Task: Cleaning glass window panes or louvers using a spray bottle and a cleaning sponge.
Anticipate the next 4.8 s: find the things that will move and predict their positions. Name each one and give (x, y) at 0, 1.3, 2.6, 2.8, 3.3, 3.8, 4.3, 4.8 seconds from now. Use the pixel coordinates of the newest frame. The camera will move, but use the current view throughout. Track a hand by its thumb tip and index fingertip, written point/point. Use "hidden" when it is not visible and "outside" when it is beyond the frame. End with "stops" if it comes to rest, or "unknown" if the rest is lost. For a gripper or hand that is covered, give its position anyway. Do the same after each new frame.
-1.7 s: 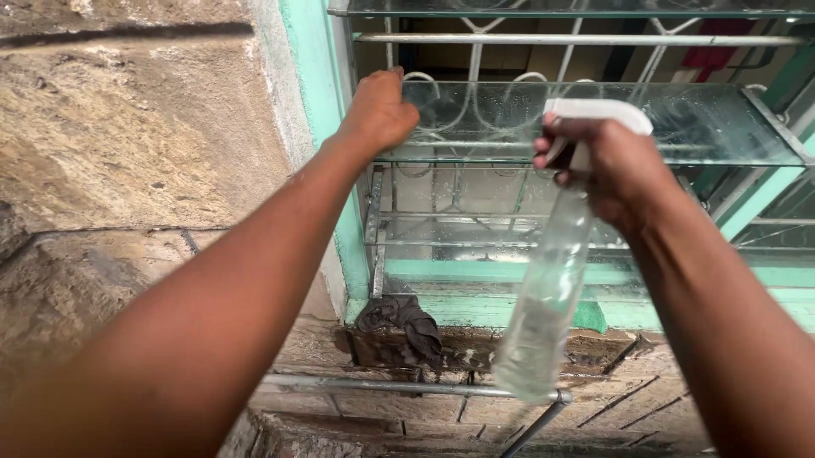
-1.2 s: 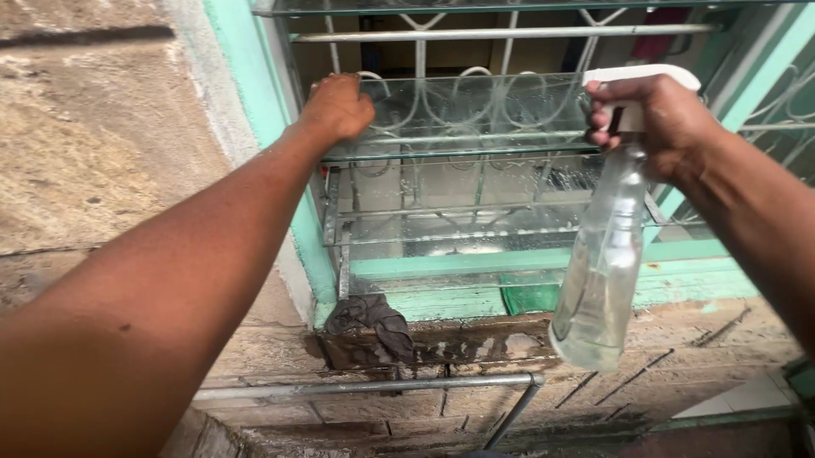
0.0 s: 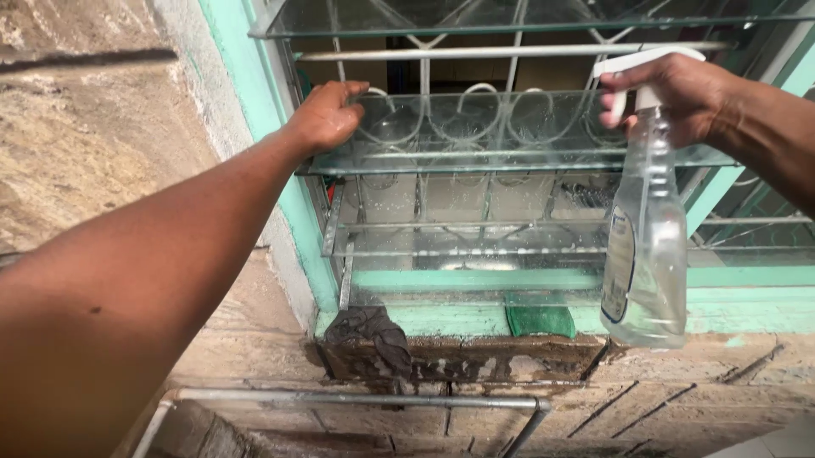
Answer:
clear spray bottle with white trigger: (648, 210) (669, 228) (548, 236) (547, 236) (568, 259) (678, 229) (740, 213) (745, 246)
left hand: (357, 109)/(364, 84) (335, 78)/(345, 75) (307, 81)/(337, 75) (314, 80)/(342, 76) (422, 177)/(419, 136) (416, 99)/(410, 81) (481, 105)/(482, 89) (525, 125)/(530, 99)
right hand: (606, 82)/(603, 86) (591, 97)/(591, 104) (483, 108)/(475, 110) (477, 111)/(481, 117) (509, 134)/(512, 138) (630, 96)/(618, 104) (677, 75)/(679, 82) (665, 116)/(664, 121)

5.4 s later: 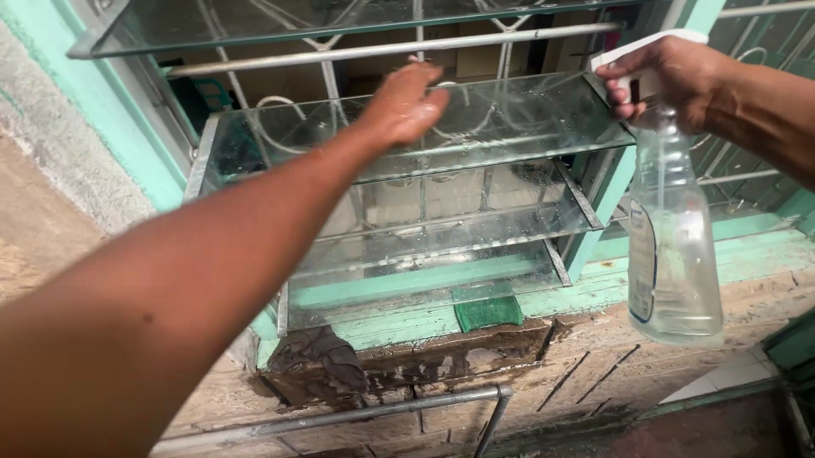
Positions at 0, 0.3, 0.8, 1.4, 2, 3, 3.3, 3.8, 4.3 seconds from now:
clear spray bottle with white trigger: (669, 197) (695, 195) (723, 212) (691, 216) (614, 210) (574, 204) (548, 210) (535, 250) (552, 230)
left hand: (444, 91)/(437, 68) (469, 95)/(459, 72) (529, 98)/(520, 75) (645, 191)/(642, 138) (602, 296)/(601, 245) (560, 80)/(579, 66) (511, 63)/(541, 48) (521, 94)/(541, 57) (527, 110)/(566, 92)
right hand: (610, 73)/(602, 78) (643, 63)/(638, 74) (686, 85)/(675, 95) (697, 101)/(685, 92) (581, 146)/(619, 123) (547, 191)/(566, 163) (548, 148)/(550, 126) (559, 130)/(539, 141) (554, 144)/(574, 120)

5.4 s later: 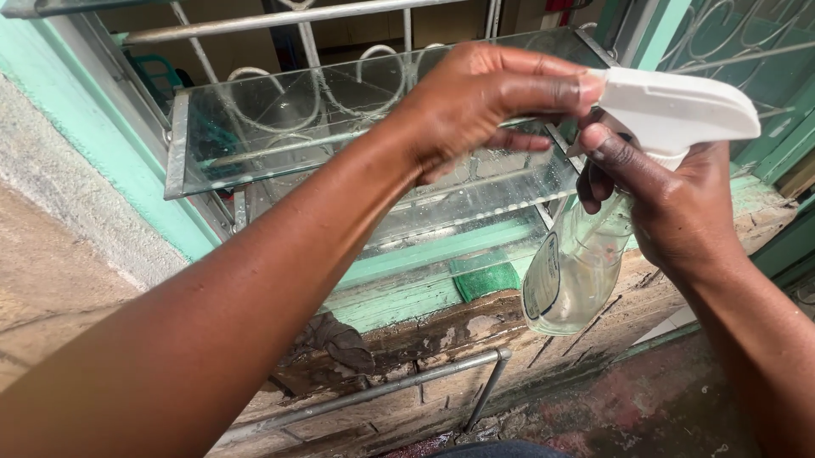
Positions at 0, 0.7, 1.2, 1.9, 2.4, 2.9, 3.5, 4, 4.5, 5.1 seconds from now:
clear spray bottle with white trigger: (601, 216) (593, 222) (669, 235) (712, 166) (702, 142) (678, 151) (641, 175) (608, 153) (570, 165) (496, 216)
left hand: (584, 98)/(591, 83) (588, 119)/(601, 79) (515, 153)/(516, 98) (406, 113)/(412, 91) (385, 93)/(392, 67) (346, 100)/(353, 72) (277, 107)/(284, 77) (263, 104)/(264, 73) (253, 84)/(249, 57) (232, 78)/(239, 51)
right hand: (593, 136)/(598, 115) (589, 153)/(593, 130) (687, 95)/(653, 123) (669, 52)/(659, 58) (664, 19)/(654, 28) (637, 39)/(620, 47) (581, 65)/(568, 75) (557, 32)/(543, 43) (502, 44)/(495, 51) (431, 88)/(421, 95)

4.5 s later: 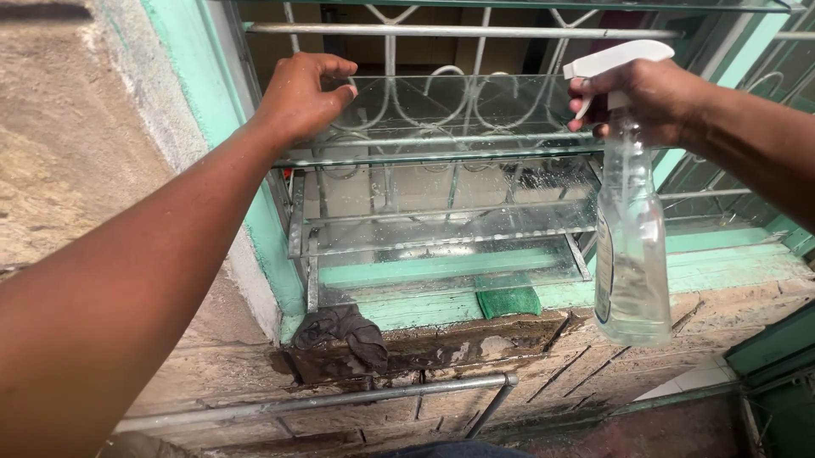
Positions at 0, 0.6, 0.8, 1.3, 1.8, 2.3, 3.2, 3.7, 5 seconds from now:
clear spray bottle with white trigger: (629, 204) (558, 238) (554, 246) (688, 266) (737, 266) (782, 272) (699, 286) (519, 285) (469, 308)
left hand: (352, 90)/(351, 66) (332, 82)/(341, 60) (357, 82)/(354, 69) (535, 89)/(533, 77) (646, 156)/(634, 126) (673, 131)/(652, 99) (528, 153)/(540, 114) (382, 179)/(374, 120) (320, 217)/(304, 174)
right hand: (582, 87)/(574, 92) (517, 116)/(505, 120) (531, 116)/(519, 123) (708, 128)/(700, 124) (752, 141)/(741, 138) (789, 154)/(774, 146) (689, 165)/(676, 167) (469, 164)/(475, 172) (430, 203)/(428, 208)

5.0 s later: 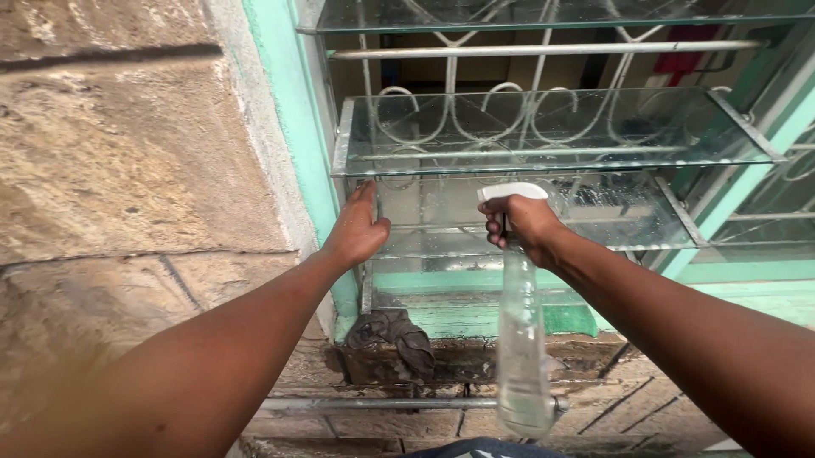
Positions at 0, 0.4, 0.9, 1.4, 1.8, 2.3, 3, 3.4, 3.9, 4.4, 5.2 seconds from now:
clear spray bottle with white trigger: (521, 312) (490, 304) (498, 323) (566, 349) (632, 353) (713, 368) (772, 381) (790, 388) (771, 342) (739, 379) (590, 335)
left hand: (382, 220)/(368, 180) (369, 222)/(367, 181) (376, 232)/(372, 191) (434, 207)/(408, 179) (579, 259)/(584, 227) (572, 210)/(543, 181) (604, 204)/(578, 169) (681, 230)/(674, 196) (727, 285)/(731, 268) (611, 216)/(607, 187) (533, 196)/(538, 188)
right hand: (485, 209)/(483, 214) (447, 203)/(442, 208) (443, 228)/(445, 234) (538, 251)/(536, 253) (626, 252)/(619, 249) (710, 260)/(703, 264) (773, 270)/(768, 264) (790, 259)/(795, 272) (788, 231)/(781, 234) (713, 266)/(713, 263) (541, 236)/(543, 240)

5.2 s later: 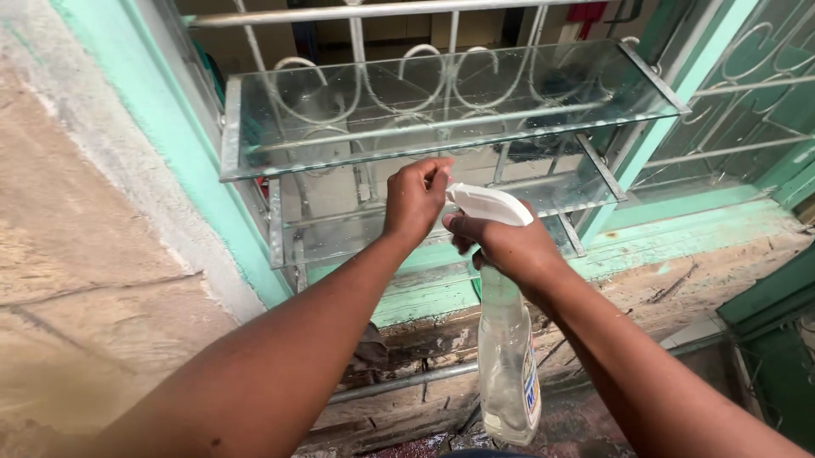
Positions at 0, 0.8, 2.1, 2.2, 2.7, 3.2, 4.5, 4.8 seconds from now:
clear spray bottle with white trigger: (504, 321) (399, 308) (686, 289) (705, 286) (628, 335) (486, 356) (498, 376) (598, 362)
left hand: (444, 171)/(450, 161) (285, 148)/(297, 133) (573, 112)/(622, 108) (587, 108)/(637, 107) (527, 194)/(533, 184) (337, 310)/(345, 304) (520, 386)/(508, 358) (497, 342)/(521, 308)
right hand: (449, 221)/(453, 224) (324, 199)/(333, 198) (690, 157)/(690, 157) (713, 159)/(705, 158) (562, 240)/(564, 248) (403, 282)/(416, 283) (488, 294)/(495, 302) (581, 278)/(590, 290)

